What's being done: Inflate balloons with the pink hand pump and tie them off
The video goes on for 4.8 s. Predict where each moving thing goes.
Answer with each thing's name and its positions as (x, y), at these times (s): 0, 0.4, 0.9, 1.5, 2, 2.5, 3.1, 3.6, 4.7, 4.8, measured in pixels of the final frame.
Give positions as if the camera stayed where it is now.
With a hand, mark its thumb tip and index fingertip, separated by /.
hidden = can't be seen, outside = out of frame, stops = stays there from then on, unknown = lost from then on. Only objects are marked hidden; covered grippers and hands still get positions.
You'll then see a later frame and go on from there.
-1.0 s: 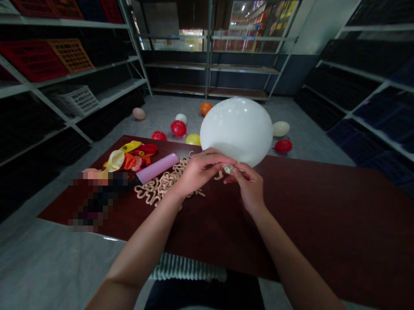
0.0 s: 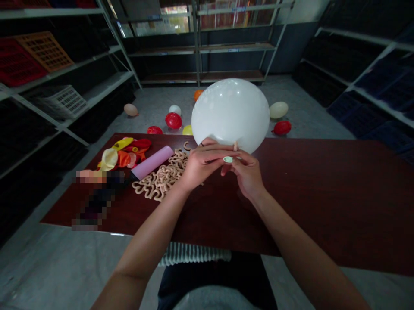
white balloon: (230, 115) (226, 117) (230, 113) (241, 113) (248, 116) (207, 124) (233, 116) (236, 114) (233, 115) (238, 117)
beige curved balloon tie: (235, 147) (237, 147) (241, 150) (236, 161) (232, 168) (245, 154) (235, 156) (216, 155) (223, 160) (224, 159)
left hand: (230, 159)/(243, 154) (230, 158)/(243, 157) (229, 149)/(234, 147) (229, 149)/(231, 144) (225, 145)/(231, 144) (238, 172)/(247, 169) (231, 161)/(238, 149) (224, 147)/(223, 154) (233, 155)/(237, 159) (230, 152)/(235, 148)
right hand: (227, 158)/(226, 157) (245, 151)/(222, 141) (243, 151)/(238, 158) (217, 162)/(221, 158) (236, 157)/(236, 165) (245, 149)/(249, 158) (238, 154)/(238, 166) (235, 152)/(230, 160) (225, 162)/(224, 163) (222, 163)/(221, 163)

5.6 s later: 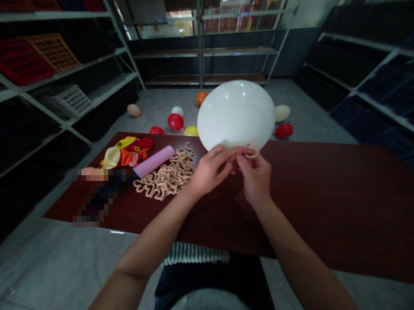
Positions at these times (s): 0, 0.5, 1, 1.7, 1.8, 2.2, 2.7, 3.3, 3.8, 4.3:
white balloon: (236, 116) (226, 116) (227, 116) (233, 117) (233, 117) (243, 122) (238, 119) (238, 119) (239, 120) (245, 120)
beige curved balloon tie: (252, 151) (244, 150) (245, 149) (238, 155) (238, 155) (233, 152) (237, 154) (238, 155) (217, 153) (223, 153)
left hand: (233, 160)/(245, 149) (232, 159)/(240, 149) (230, 158)/(239, 149) (231, 153)/(230, 152) (231, 154)/(232, 155) (231, 152)/(230, 145) (236, 157)/(237, 151) (235, 154)/(233, 154) (210, 135)/(208, 149) (224, 143)/(225, 139)
right hand: (236, 153)/(237, 155) (235, 154)/(236, 157) (238, 157)/(238, 155) (237, 157)/(234, 154) (238, 158)/(233, 154) (233, 157)/(231, 156) (234, 155)/(234, 156) (231, 157)/(231, 156) (223, 164)/(220, 165) (231, 162)/(227, 161)

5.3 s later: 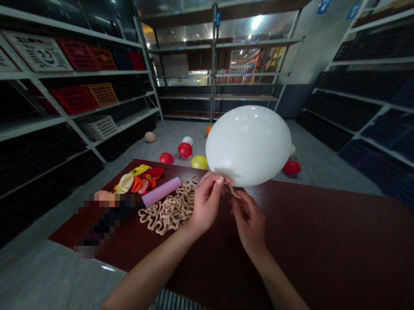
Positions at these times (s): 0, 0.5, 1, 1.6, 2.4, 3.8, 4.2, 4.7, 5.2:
white balloon: (248, 146) (246, 123) (268, 159) stops
pink hand pump: (159, 193) (159, 193) (159, 193) (154, 198) (154, 189) (232, 218) (232, 217) (232, 213) (229, 210)
pale yellow balloon: (125, 183) (125, 183) (125, 183) (127, 184) (107, 178) (184, 170) (188, 168) (196, 167) (193, 167)
left hand: (221, 178)/(230, 183) (236, 148)/(232, 137) (155, 169)/(156, 164) (120, 194)/(120, 191) (109, 174)/(111, 175) (189, 167)/(188, 163) (195, 166)/(196, 163) (200, 167)/(203, 164) (199, 168)/(206, 168)
right hand: (233, 204)/(234, 191) (230, 203)/(227, 195) (215, 214)/(211, 209) (166, 198)/(157, 191) (160, 193)/(153, 180) (229, 204)/(218, 212) (229, 202)/(218, 211) (230, 198)/(218, 208) (227, 195)/(216, 205)

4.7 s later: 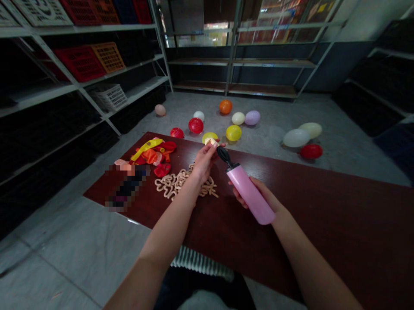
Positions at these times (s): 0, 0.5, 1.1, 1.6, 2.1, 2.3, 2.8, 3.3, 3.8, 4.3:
pink hand pump: (248, 191) (246, 189) (242, 189) (241, 190) (234, 195) (236, 195) (242, 177) (246, 174) (236, 178) (234, 174)
pale yellow balloon: (212, 143) (208, 140) (206, 141) (203, 143) (192, 150) (181, 149) (159, 146) (165, 152) (183, 151) (181, 152)
left hand: (216, 143)/(220, 140) (215, 144)/(223, 145) (213, 142)/(223, 143) (206, 138)/(221, 141) (203, 141)/(211, 146) (197, 141)/(202, 139) (176, 139)/(187, 141) (183, 140)/(188, 155) (204, 146)/(206, 161) (201, 146)/(204, 159)
right hand: (248, 177)/(233, 185) (245, 174)/(231, 182) (241, 176)/(230, 184) (237, 179)/(229, 181) (227, 197)/(222, 191) (228, 199)/(224, 183) (246, 187)/(247, 169) (252, 183)/(259, 171) (240, 187)/(247, 177) (236, 182)/(244, 170)

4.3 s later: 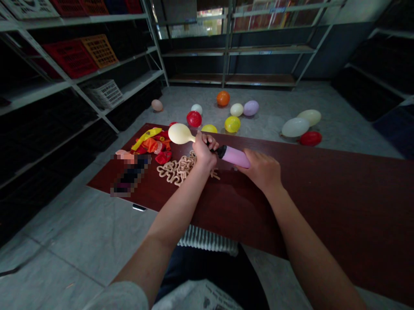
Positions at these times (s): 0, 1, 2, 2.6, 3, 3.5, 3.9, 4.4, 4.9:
pink hand pump: (234, 157) (254, 154) (236, 159) (245, 157) (247, 156) (240, 159) (234, 158) (241, 157) (246, 157)
pale yellow balloon: (180, 133) (162, 131) (180, 136) (154, 134) (149, 137) (165, 133) (176, 133) (162, 136) (157, 135)
left hand: (201, 129)/(204, 141) (182, 125)/(186, 138) (195, 126)/(207, 143) (167, 123)/(181, 131) (159, 123)/(176, 136) (187, 126)/(195, 140) (196, 127)/(204, 140) (173, 127)/(183, 141) (165, 122)/(177, 139)
right hand: (237, 164)/(244, 152) (261, 161)/(270, 151) (239, 168)/(248, 159) (251, 164)/(260, 154) (252, 163)/(261, 151) (243, 168)/(252, 156) (236, 167)/(245, 157) (249, 164)/(258, 153) (252, 164)/(262, 154)

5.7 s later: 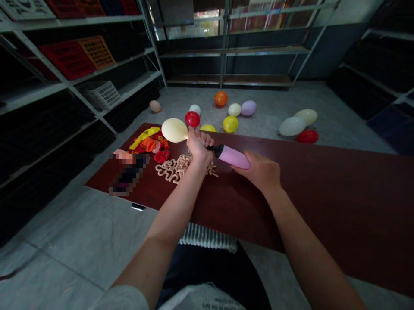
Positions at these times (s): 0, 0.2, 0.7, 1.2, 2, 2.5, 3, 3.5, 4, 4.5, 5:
pink hand pump: (231, 157) (234, 156) (247, 153) (238, 158) (236, 157) (248, 155) (236, 158) (233, 158) (240, 156) (245, 157) (235, 160)
pale yellow balloon: (175, 130) (169, 131) (149, 129) (164, 127) (164, 133) (147, 130) (159, 124) (169, 129) (155, 134) (154, 131) (176, 128)
left hand: (191, 125)/(197, 141) (186, 125)/(192, 140) (167, 121)/(173, 136) (182, 120)/(189, 139) (184, 126)/(189, 139) (166, 119)/(173, 136) (176, 119)/(188, 138) (187, 122)/(198, 140) (175, 123)/(181, 139) (171, 120)/(179, 138) (198, 126)/(203, 144)
right hand: (234, 165)/(243, 155) (240, 165)/(247, 153) (255, 161)/(263, 151) (242, 168)/(250, 157) (241, 167)/(249, 155) (253, 164)/(262, 151) (238, 168)/(248, 157) (235, 168)/(243, 157) (248, 165)/(257, 152) (248, 168)/(257, 156) (235, 172)/(245, 163)

